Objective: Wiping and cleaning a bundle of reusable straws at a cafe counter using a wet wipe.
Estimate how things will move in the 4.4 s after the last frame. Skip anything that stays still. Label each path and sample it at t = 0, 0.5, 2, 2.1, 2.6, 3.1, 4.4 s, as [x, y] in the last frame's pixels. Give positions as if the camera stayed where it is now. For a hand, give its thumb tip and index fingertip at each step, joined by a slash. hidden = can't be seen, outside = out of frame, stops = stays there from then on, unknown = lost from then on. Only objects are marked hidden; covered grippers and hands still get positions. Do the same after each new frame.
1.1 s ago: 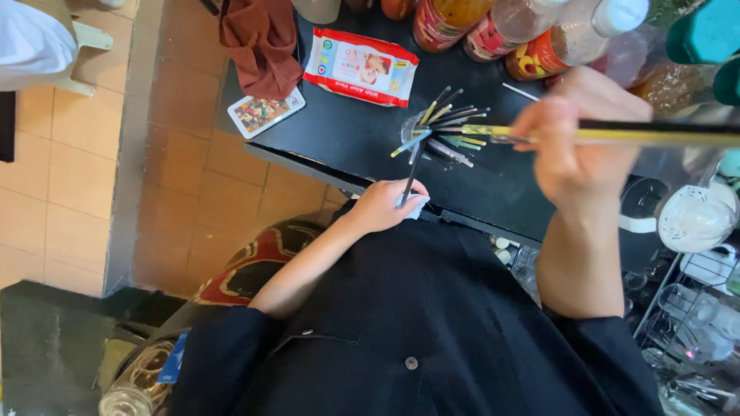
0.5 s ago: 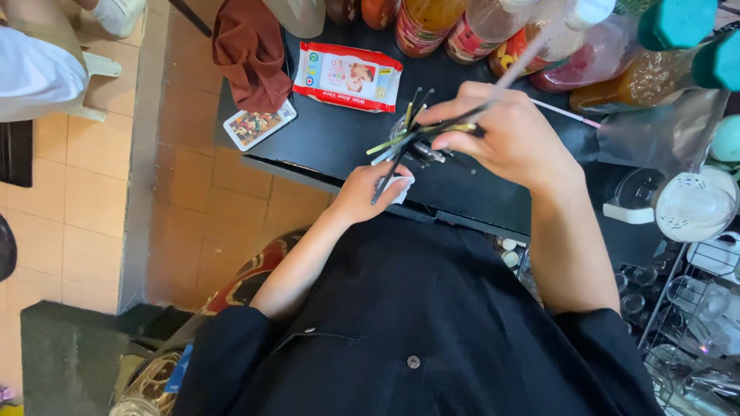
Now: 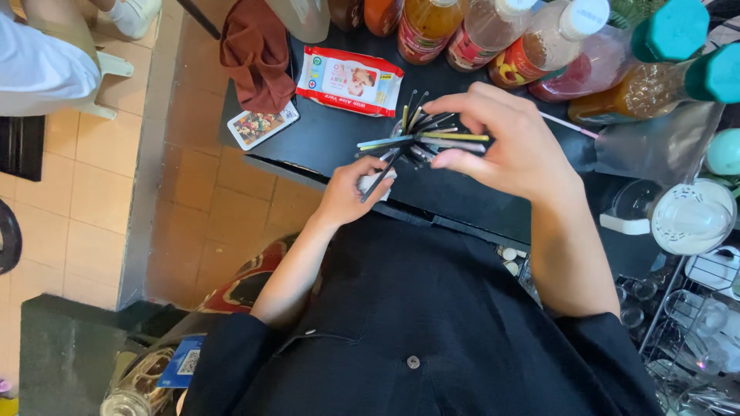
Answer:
white wet wipe: [375, 185] hidden [395, 232] [406, 234] [407, 204] [408, 204] [439, 223]
pink straw: [564, 121] [564, 121] [564, 121] [564, 121] [564, 121] [539, 137] [569, 202]
pale lilac straw: hidden [553, 164] [519, 168] [522, 168] [532, 139] [525, 142] [561, 202]
translucent gray straw: hidden hidden [379, 189] [394, 195] hidden hidden hidden
left hand: [390, 182]/[385, 167] [414, 140]/[410, 128] [382, 226]/[384, 218] [396, 231]/[394, 229] [408, 197]/[409, 176] [412, 194]/[415, 175] [451, 216]/[449, 209]
right hand: [434, 174]/[431, 114] [450, 145]/[435, 96] [498, 166]/[500, 160] [509, 150]/[517, 142] [517, 133]/[531, 116] [515, 131]/[514, 121] [547, 202]/[528, 201]

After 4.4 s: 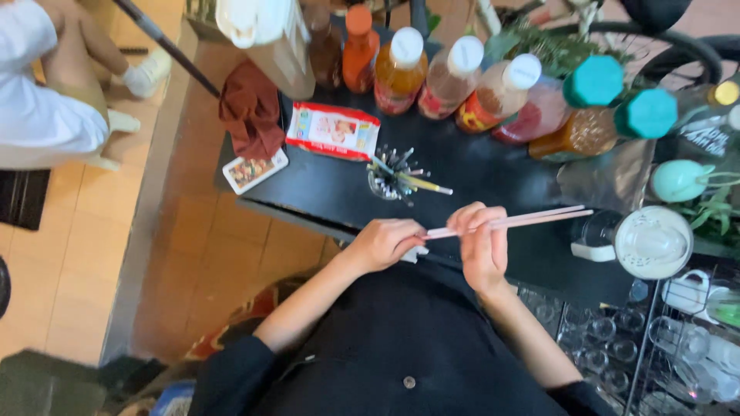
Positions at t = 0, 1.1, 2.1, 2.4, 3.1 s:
white wet wipe: [413, 252] [365, 247] hidden hidden hidden
pink straw: [506, 221] [382, 182] hidden hidden hidden
left hand: [423, 245]/[421, 239] [376, 241]/[381, 225] [404, 203]/[387, 163] [404, 197]/[385, 152] [406, 202]/[385, 155]
right hand: [498, 225]/[484, 226] [408, 174]/[384, 133] [376, 232]/[418, 138] [374, 200]/[395, 136] [419, 182]/[407, 175]

